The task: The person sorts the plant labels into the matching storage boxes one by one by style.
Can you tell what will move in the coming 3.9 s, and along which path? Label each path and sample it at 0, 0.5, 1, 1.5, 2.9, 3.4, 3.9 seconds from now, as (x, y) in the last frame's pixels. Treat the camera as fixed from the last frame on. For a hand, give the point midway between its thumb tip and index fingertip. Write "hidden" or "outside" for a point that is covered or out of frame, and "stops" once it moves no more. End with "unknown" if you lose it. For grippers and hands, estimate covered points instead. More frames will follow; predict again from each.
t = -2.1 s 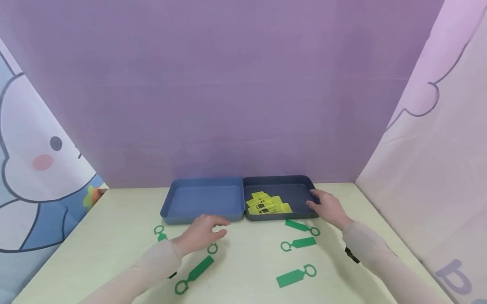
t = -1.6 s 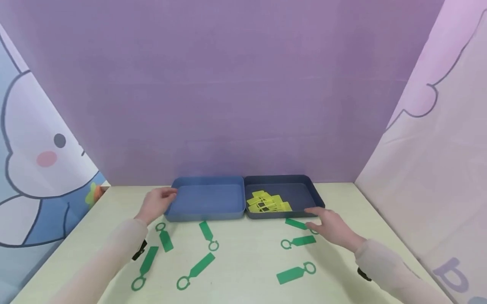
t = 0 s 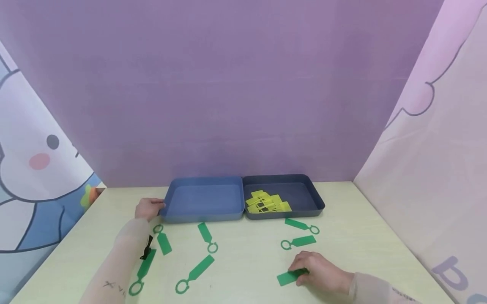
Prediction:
green ring-top plant label: (294, 275) (294, 275) (293, 274) (288, 268) (265, 233) (254, 221) (244, 213)
right hand: (289, 280) (289, 280) (288, 278) (281, 271) (261, 237) (248, 225) (239, 217)

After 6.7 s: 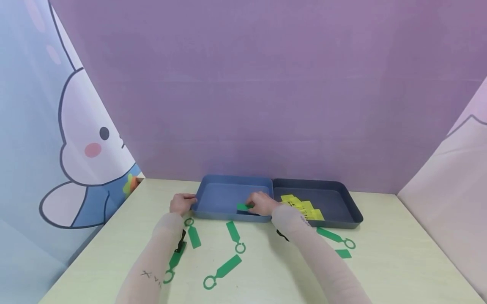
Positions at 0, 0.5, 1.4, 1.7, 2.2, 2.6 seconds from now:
right hand: (244, 210) (246, 212) (245, 212) (245, 212) (247, 209) (256, 206)

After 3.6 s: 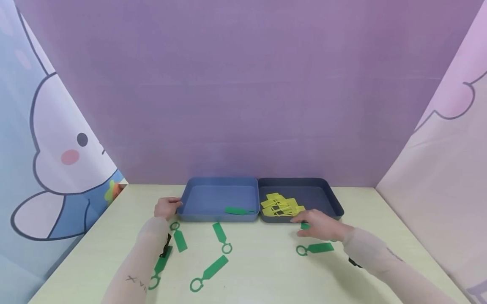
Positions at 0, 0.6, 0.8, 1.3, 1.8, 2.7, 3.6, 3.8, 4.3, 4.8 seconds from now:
green ring-top plant label: (316, 248) (316, 248) (316, 248) (314, 248) (307, 248) (287, 230) (265, 218) (262, 214) (252, 207) (242, 199)
right hand: (293, 229) (312, 249) (313, 249) (313, 250) (305, 248) (285, 234) (264, 220) (260, 216) (251, 209) (241, 201)

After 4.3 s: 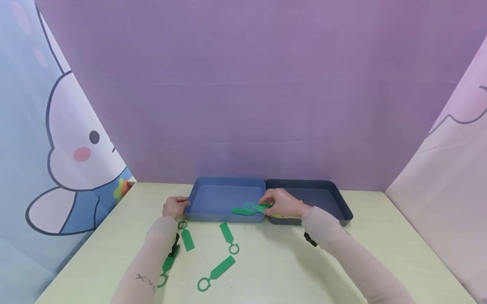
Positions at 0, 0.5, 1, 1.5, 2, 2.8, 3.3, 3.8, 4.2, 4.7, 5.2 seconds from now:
green ring-top plant label: (260, 208) (250, 199) (245, 196) (241, 197) (243, 203) (244, 205) stops
right hand: (259, 210) (249, 201) (244, 198) (238, 200) (242, 205) (242, 207) (243, 206) (243, 206) (243, 206) (244, 204) (250, 205)

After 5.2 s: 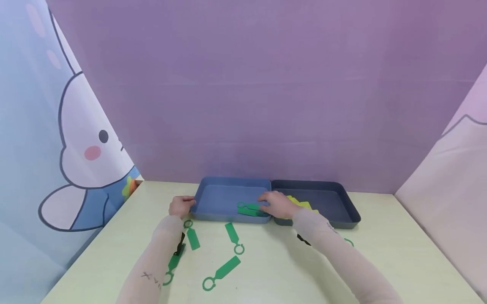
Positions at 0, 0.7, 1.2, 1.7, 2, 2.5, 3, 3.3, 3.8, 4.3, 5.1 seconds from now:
green ring-top plant label: (345, 241) (345, 241) (345, 241) (345, 241) (345, 241) (332, 235) (329, 237) (327, 238) (325, 229) (318, 223) (299, 220)
right hand: (256, 206) (278, 221) (301, 233) (321, 238) (325, 238) (325, 238) (324, 239) (323, 240) (317, 232) (310, 226) (291, 222)

